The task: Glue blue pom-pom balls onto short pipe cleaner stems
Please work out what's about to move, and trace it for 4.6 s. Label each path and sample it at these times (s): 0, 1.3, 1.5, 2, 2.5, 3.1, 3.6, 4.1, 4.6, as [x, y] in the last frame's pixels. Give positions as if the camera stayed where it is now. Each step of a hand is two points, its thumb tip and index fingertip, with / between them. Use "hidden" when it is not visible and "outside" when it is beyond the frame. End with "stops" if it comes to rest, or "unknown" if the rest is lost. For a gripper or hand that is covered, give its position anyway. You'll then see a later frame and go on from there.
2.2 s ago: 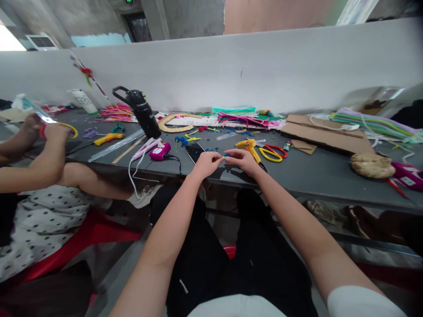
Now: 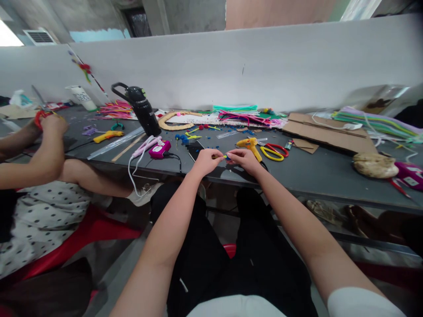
yellow pipe cleaner stem with blue pom-pom: [225, 157] [225, 156] [225, 157] [226, 157] [227, 154] [225, 155] [224, 156] [215, 147] [225, 151]
left hand: [224, 158]/[224, 159] [223, 157]/[224, 159] [224, 157]/[225, 159] [224, 158]/[225, 158] [222, 155]/[224, 155] [222, 155]/[224, 155] [220, 156]/[223, 155] [212, 148]/[214, 147] [223, 152]/[224, 152]

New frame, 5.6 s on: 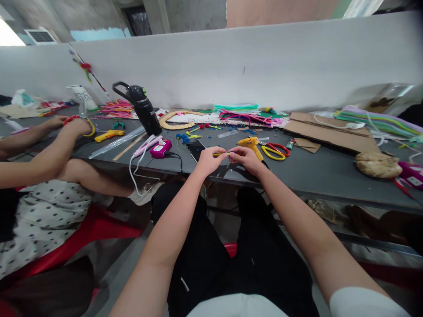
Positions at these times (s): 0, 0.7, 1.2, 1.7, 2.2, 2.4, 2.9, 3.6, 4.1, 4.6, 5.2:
left hand: [227, 155]/[226, 154] [227, 155]/[227, 156] [226, 154]/[226, 156] [224, 154]/[224, 155] [222, 156]/[222, 158] [225, 158]/[225, 160] [231, 156]/[232, 144] [235, 156]/[234, 149] [236, 157]/[236, 151] stops

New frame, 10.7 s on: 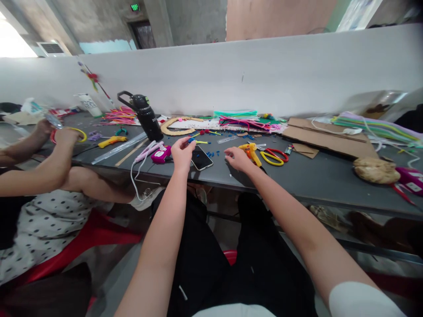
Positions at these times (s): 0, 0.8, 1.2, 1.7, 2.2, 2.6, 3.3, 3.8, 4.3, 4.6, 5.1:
yellow pipe cleaner stem with blue pom-pom: [197, 142] [198, 146] [209, 153] [225, 159] [226, 162] [223, 161] [223, 160] [223, 160] [223, 160] [222, 160] [221, 157]
left hand: [197, 141]/[192, 137] [192, 136]/[190, 138] [208, 143]/[207, 143] [229, 159]/[228, 149] [230, 164]/[227, 152] [228, 161]/[223, 153] [229, 161]/[225, 153] [229, 162]/[225, 154] [228, 162]/[224, 154] [227, 162]/[224, 154] [226, 158]/[222, 149]
right hand: [226, 157]/[223, 153] [214, 155]/[213, 154] [227, 161]/[228, 161] [263, 159]/[262, 158] [242, 156]/[249, 159] [243, 159]/[244, 161] [242, 163]/[242, 163] [243, 163]/[242, 163] [243, 163]/[241, 163] [243, 162]/[242, 162] [248, 156]/[254, 158]

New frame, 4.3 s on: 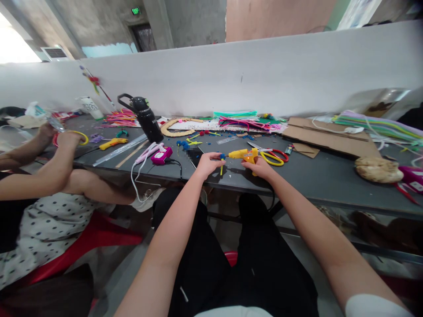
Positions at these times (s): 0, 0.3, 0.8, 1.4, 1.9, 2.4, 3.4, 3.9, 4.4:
left hand: [227, 163]/[224, 155] [227, 163]/[223, 155] [225, 159]/[222, 150] [226, 159]/[223, 150] [226, 161]/[224, 152] [227, 162]/[224, 153] [230, 161]/[228, 152] [231, 164]/[230, 160] [230, 164]/[231, 161]
right hand: [242, 164]/[241, 163] [243, 162]/[242, 162] [248, 157]/[253, 158] [275, 160]/[268, 154] [238, 159]/[237, 158] [230, 164]/[229, 161] [231, 161]/[231, 161] stops

